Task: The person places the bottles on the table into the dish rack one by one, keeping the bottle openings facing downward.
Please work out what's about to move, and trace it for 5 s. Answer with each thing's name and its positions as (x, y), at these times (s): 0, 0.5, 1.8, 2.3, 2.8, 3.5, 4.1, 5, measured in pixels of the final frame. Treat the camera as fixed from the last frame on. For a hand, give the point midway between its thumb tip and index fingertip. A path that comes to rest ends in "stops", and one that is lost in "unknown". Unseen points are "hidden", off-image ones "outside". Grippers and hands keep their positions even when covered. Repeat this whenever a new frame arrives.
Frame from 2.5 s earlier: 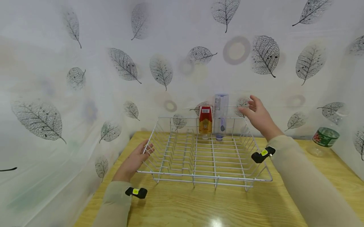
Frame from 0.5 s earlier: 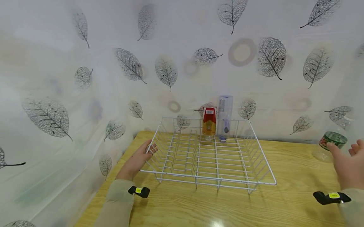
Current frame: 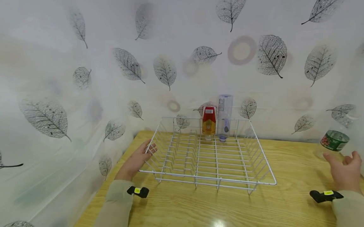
clear bottle with green label: (334, 140) (334, 140) (333, 140) (333, 145) (321, 138) (278, 127) (242, 139) (214, 159)
left hand: (150, 146) (151, 146) (151, 146) (151, 146) (151, 145) (151, 144) (156, 136) (207, 158)
right hand: (343, 153) (339, 151) (331, 149) (326, 150) (312, 144) (280, 134) (247, 143) (219, 159)

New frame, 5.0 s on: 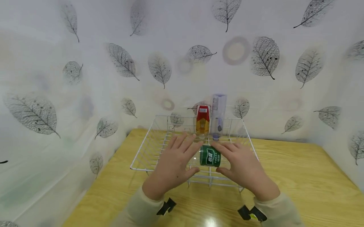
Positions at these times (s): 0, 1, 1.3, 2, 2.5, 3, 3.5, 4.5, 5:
clear bottle with green label: (209, 156) (206, 160) (205, 160) (201, 145) (205, 146) (208, 148) (214, 150) (228, 146) (231, 145)
left hand: (201, 156) (204, 160) (203, 160) (202, 149) (208, 150) (210, 152) (209, 153) (160, 138) (148, 139)
right hand: (213, 158) (211, 161) (210, 161) (229, 138) (220, 129) (204, 136) (208, 137) (224, 128) (229, 127)

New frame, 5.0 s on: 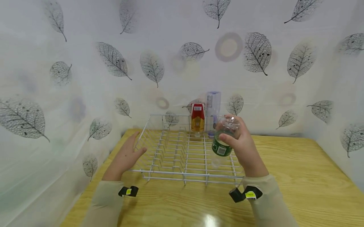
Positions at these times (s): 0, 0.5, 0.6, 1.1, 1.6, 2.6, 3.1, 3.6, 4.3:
clear bottle with green label: (224, 143) (226, 141) (227, 141) (227, 141) (226, 140) (225, 136) (230, 124) (233, 113) (228, 115)
right hand: (222, 125) (226, 123) (227, 123) (228, 122) (228, 122) (234, 117) (238, 104) (238, 93) (231, 98)

